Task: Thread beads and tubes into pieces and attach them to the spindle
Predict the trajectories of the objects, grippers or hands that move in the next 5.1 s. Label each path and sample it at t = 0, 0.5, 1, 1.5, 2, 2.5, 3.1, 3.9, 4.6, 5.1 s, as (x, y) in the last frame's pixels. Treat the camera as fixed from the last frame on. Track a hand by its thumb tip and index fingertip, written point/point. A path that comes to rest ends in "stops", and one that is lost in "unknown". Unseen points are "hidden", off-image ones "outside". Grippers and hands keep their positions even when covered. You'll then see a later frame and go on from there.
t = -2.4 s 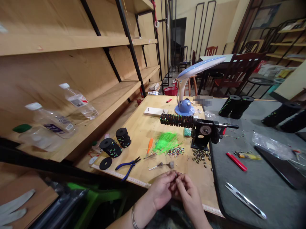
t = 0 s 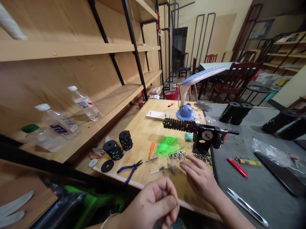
small dark gray bead cluster on wire threader: (162, 169) (162, 169) (162, 169) (162, 171) (172, 189) (175, 192) (173, 193) (171, 188) (170, 186) (170, 185)
left hand: (178, 196)/(172, 202) (172, 193)/(170, 201) (162, 177)/(164, 180) (158, 175)/(164, 172) (177, 192)/(174, 194) (179, 194)/(173, 198) (181, 194)/(175, 199) (178, 189)/(173, 194) (175, 188)/(171, 191) (176, 189)/(173, 191)
right hand: (189, 172)/(179, 167) (176, 206)/(168, 198) (181, 203)/(181, 212) (188, 192)/(186, 197) (183, 190)/(182, 195) (181, 189)/(180, 195) (180, 190)/(178, 197) (178, 191)/(177, 200) (176, 199)/(180, 205) (176, 200)/(178, 204)

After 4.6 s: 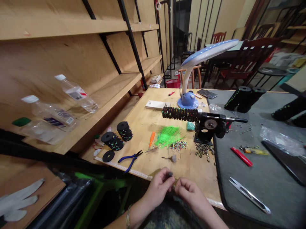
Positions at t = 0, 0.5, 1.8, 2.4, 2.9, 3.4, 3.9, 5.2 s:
small dark gray bead cluster on wire threader: (170, 175) (170, 175) (171, 178) (168, 178) (165, 164) (166, 174) (168, 176) (166, 176)
left hand: (175, 178)/(171, 180) (176, 178)/(173, 180) (176, 181)/(174, 183) (177, 180)/(177, 182) (171, 165)/(167, 168) (174, 176)/(169, 178) (176, 179)/(170, 182) (172, 183)/(171, 181)
right hand: (175, 188)/(180, 193) (176, 188)/(178, 192) (181, 176)/(182, 181) (178, 178)/(179, 181) (181, 182)/(185, 187) (179, 178)/(180, 183) (181, 177)/(182, 181) (179, 179)/(180, 184)

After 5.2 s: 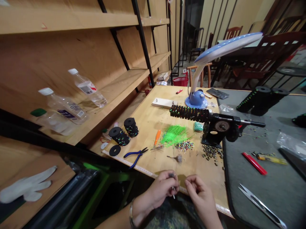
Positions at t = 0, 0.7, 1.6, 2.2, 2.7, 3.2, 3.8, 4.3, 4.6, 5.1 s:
small dark gray bead cluster on wire threader: (172, 177) (177, 181) (179, 182) (176, 176) (176, 176) (176, 177) (177, 177) (178, 178) (178, 178) (180, 179)
left hand: (178, 184)/(177, 182) (185, 188)/(181, 188) (189, 187)/(183, 188) (183, 178)/(178, 181) (179, 179)/(177, 182) (178, 180)/(178, 182) (178, 180)/(178, 183) (179, 180)/(178, 183) (180, 181)/(179, 183) (181, 182)/(179, 185)
right hand: (185, 180)/(185, 185) (188, 177)/(186, 178) (184, 181)/(184, 185) (189, 178)/(185, 182) (190, 183)/(186, 188) (189, 184)/(185, 189) (189, 185)/(186, 189) (189, 184)/(185, 189) (185, 185)/(183, 179) (185, 182)/(184, 187)

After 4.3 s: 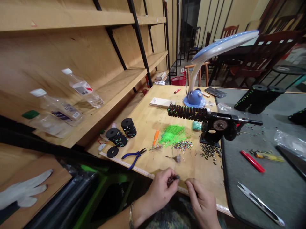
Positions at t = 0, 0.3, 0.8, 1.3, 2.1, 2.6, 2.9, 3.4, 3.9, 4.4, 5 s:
small dark gray bead cluster on wire threader: (176, 178) (177, 179) (179, 179) (177, 179) (173, 178) (167, 176) (162, 175) (155, 178) (159, 184) (162, 182) (174, 180)
left hand: (178, 181)/(177, 183) (179, 181)/(178, 183) (179, 182)/(178, 185) (178, 182)/(179, 184) (179, 182)/(180, 184) (178, 182)/(177, 185) (174, 180)/(172, 182) (170, 185)/(167, 188) (175, 191)/(172, 195) (173, 185)/(173, 189) (188, 184)/(185, 178)
right hand: (188, 184)/(184, 189) (184, 186)/(182, 179) (184, 182)/(183, 187) (188, 183)/(186, 187) (184, 185)/(182, 185) (187, 183)/(187, 191) (189, 180)/(189, 187) (191, 172)/(187, 173) (193, 170)/(189, 167) (180, 190)/(176, 187) (192, 177)/(191, 180)

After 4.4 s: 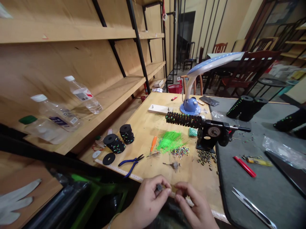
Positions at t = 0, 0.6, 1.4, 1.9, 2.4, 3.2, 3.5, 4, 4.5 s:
small dark gray bead cluster on wire threader: (159, 188) (171, 186) (173, 188) (142, 155) stops
larger light gray bead cluster on wire threader: (175, 165) (175, 165) (175, 165) (175, 165) (175, 165) (177, 180) (179, 182) (176, 180) (171, 177)
left hand: (171, 191)/(170, 195) (185, 190)/(182, 184) (178, 187)/(179, 186) (141, 155)/(143, 151) (157, 167)/(162, 159) (183, 188)/(181, 185) (185, 187)/(181, 187) (185, 186)/(180, 187) (181, 179)/(176, 184)
right hand: (177, 196)/(173, 193) (189, 183)/(187, 186) (192, 180)/(192, 184) unknown

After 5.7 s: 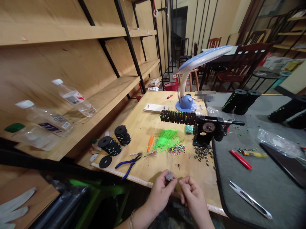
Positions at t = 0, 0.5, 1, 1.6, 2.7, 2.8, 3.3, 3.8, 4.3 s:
larger light gray bead cluster on wire threader: (169, 176) (169, 176) (170, 179) (172, 181) (170, 182) (170, 181) (163, 186) (142, 181) (154, 195)
left hand: (179, 178)/(174, 181) (178, 177)/(174, 181) (177, 179)/(175, 183) (178, 182)/(177, 186) (179, 187)/(177, 187) (179, 186)/(178, 187) (172, 187)/(172, 189) (158, 185)/(157, 188) (167, 195)/(167, 198)
right hand: (181, 179)/(181, 187) (180, 180)/(180, 188) (181, 179)/(181, 185) (184, 177)/(184, 182) (186, 177)/(185, 182) (185, 178)/(184, 183) (174, 187)/(176, 195) (178, 168)/(174, 171) (177, 199)/(172, 186)

